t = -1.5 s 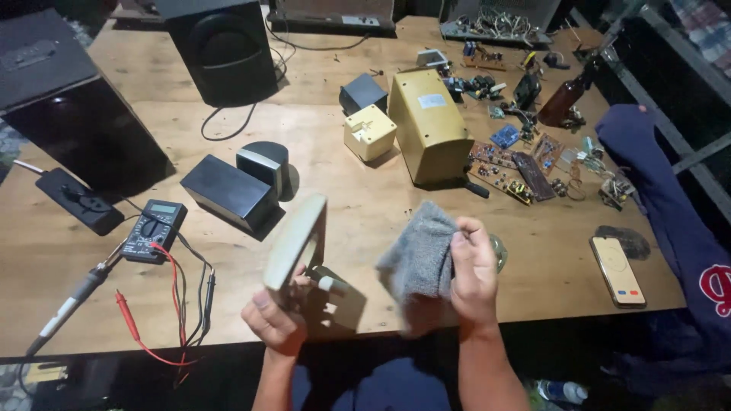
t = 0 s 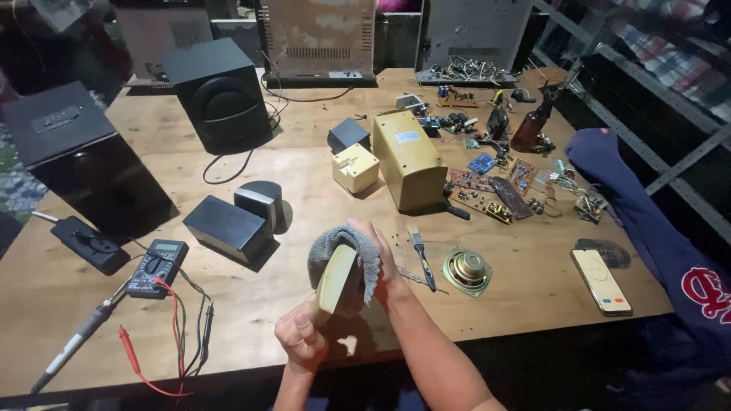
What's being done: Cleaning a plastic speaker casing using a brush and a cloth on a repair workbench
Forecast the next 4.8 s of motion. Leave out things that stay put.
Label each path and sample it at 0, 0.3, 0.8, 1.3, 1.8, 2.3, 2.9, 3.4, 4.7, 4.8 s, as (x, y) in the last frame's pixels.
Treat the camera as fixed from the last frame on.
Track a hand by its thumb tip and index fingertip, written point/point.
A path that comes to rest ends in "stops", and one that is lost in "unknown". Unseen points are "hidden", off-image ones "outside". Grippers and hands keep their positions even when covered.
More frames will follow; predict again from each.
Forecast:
beige plastic speaker front panel: (336, 281) (334, 303) (357, 293) (344, 314) (335, 314) (335, 310) (327, 311) (335, 290) (342, 267) (331, 274)
gray cleaning cloth: (348, 253) (348, 264) (358, 283) (354, 289) (343, 286) (354, 279) (340, 263) (328, 278) (364, 238) (346, 241)
left hand: (302, 317)/(323, 307) (333, 314)/(325, 294) (323, 332)/(326, 322) (314, 353)/(333, 345) (305, 359)/(323, 324) (301, 352)/(327, 323) (292, 358)/(314, 324) (297, 349)/(313, 323) (311, 315)/(305, 293) (330, 314)/(317, 286)
right hand: (352, 217)/(362, 241) (358, 230)/(363, 256) (320, 298)/(331, 311) (331, 304)/(333, 308) (337, 307)/(321, 299) (360, 257)/(350, 246) (330, 299)/(328, 265) (300, 355)/(287, 339) (389, 205)/(379, 205) (354, 240)/(346, 235)

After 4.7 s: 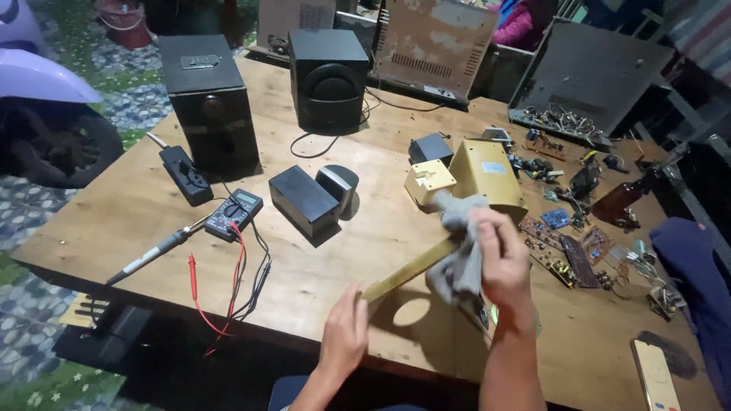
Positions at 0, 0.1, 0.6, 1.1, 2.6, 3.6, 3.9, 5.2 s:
beige plastic speaker front panel: (411, 269) (413, 272) (421, 269) (419, 261) (431, 257) (422, 271) (418, 262) (389, 287)
gray cleaning cloth: (459, 249) (454, 245) (429, 262) (433, 276) (452, 254) (466, 287) (420, 281) (418, 296)
left hand: (363, 303)/(362, 281) (381, 309)/(375, 279) (418, 282)/(415, 282) (423, 277)/(413, 275) (432, 277)/(422, 246) (431, 306)/(416, 264) (396, 300)/(399, 252) (378, 307)/(378, 290)
right hand: (484, 227)/(471, 223) (447, 247)/(438, 240) (428, 252)/(421, 251) (438, 239)/(431, 237) (463, 219)/(462, 214) (460, 232)/(447, 236) (438, 247)/(431, 246) (439, 256)/(438, 237)

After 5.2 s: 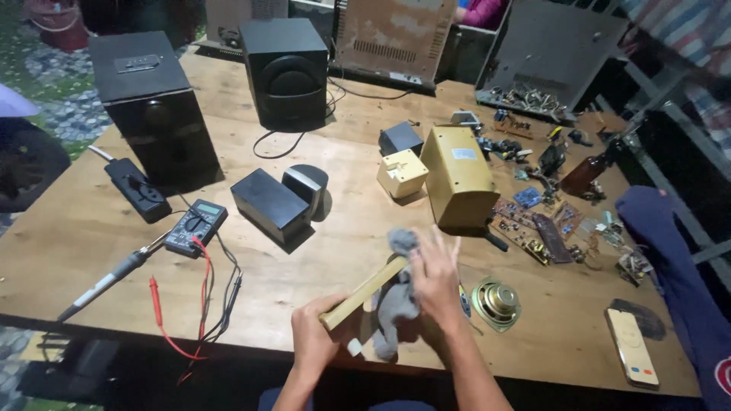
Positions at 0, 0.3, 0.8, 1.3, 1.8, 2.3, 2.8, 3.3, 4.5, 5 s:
beige plastic speaker front panel: (365, 292) (385, 268) (371, 281) (364, 288) (370, 289) (371, 290) (376, 297) (389, 283) (377, 287) (375, 301)
gray cleaning cloth: (396, 297) (343, 297) (366, 290) (388, 295) (403, 288) (406, 287) (432, 235) (391, 264) (365, 278) (384, 273)
left hand: (356, 314)/(354, 296) (361, 323)/(342, 310) (357, 317)/(349, 292) (359, 314)/(357, 297) (369, 312)/(361, 296) (365, 316)/(363, 300) (372, 322)/(369, 298) (390, 312)/(369, 273) (360, 297)/(368, 307) (385, 312)/(365, 290)
right hand: (413, 254)/(410, 234) (369, 310)/(350, 290) (389, 294)/(373, 291) (409, 269)/(401, 250) (421, 254)/(417, 228) (425, 245)/(425, 225) (455, 225)/(445, 225) (413, 272)/(401, 265) (386, 296)/(375, 267) (417, 281)/(399, 254)

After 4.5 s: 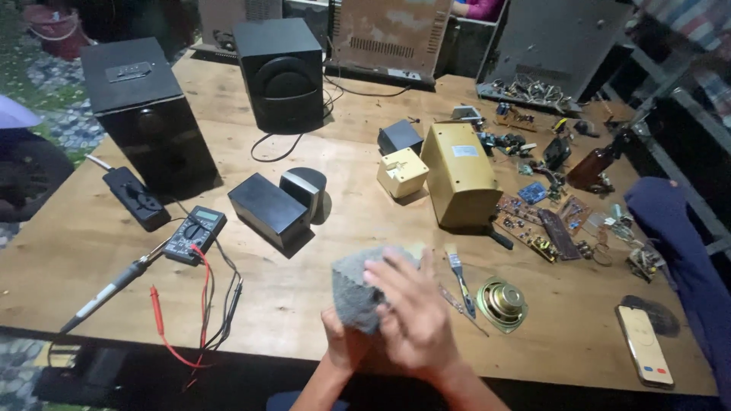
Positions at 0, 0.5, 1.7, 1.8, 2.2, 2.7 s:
beige plastic speaker front panel: (377, 291) (374, 307) (368, 272) (363, 271) (351, 277) (364, 261)
gray cleaning cloth: (360, 288) (381, 281) (404, 286) (393, 308) (394, 328) (387, 286)
left hand: (360, 302)/(368, 312) (384, 318)/(365, 295) (360, 290)/(353, 298) (349, 290)/(352, 286) (345, 279)/(346, 268) (356, 286)/(327, 256)
right hand: (382, 306)/(370, 276) (414, 289)/(395, 262) (390, 291)/(384, 282) (387, 295)/(382, 285) (403, 305)/(393, 290) (406, 273)/(414, 291)

